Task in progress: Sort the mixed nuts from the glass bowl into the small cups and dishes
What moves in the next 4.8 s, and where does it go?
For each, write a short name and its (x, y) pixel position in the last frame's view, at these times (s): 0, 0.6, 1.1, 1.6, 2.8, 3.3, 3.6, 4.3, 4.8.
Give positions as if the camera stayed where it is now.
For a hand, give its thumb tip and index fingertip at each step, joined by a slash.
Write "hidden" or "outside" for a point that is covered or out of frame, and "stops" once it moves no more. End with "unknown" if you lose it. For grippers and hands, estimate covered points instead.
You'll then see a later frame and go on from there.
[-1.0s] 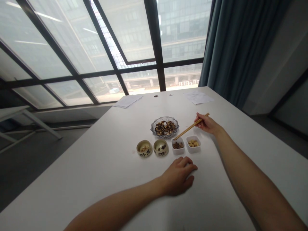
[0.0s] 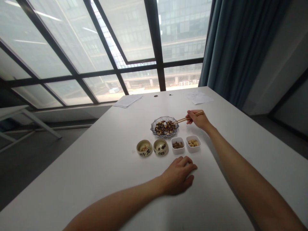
pair of wooden chopsticks: (189, 118) (192, 114) (192, 120) (193, 119) (185, 118) (187, 117) (191, 113) (193, 123) (190, 113)
right hand: (187, 110)/(187, 117) (200, 101)/(195, 112) (198, 105)/(198, 114) (200, 105)/(200, 114) (180, 115)/(183, 120) (187, 107)/(187, 116) (196, 99)/(193, 110) (197, 108)/(196, 116) (192, 104)/(190, 111)

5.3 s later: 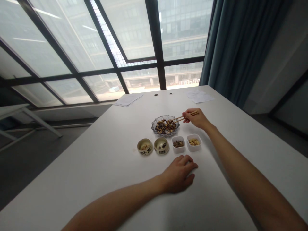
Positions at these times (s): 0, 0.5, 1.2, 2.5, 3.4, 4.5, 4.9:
pair of wooden chopsticks: (185, 117) (188, 115) (196, 119) (182, 118) (183, 116) (182, 118) (181, 119)
right hand: (182, 113)/(184, 118) (187, 106)/(187, 113) (191, 107)/(194, 117) (177, 113)/(182, 120) (179, 109)/(182, 117) (179, 112)/(181, 120) (179, 113)/(181, 122)

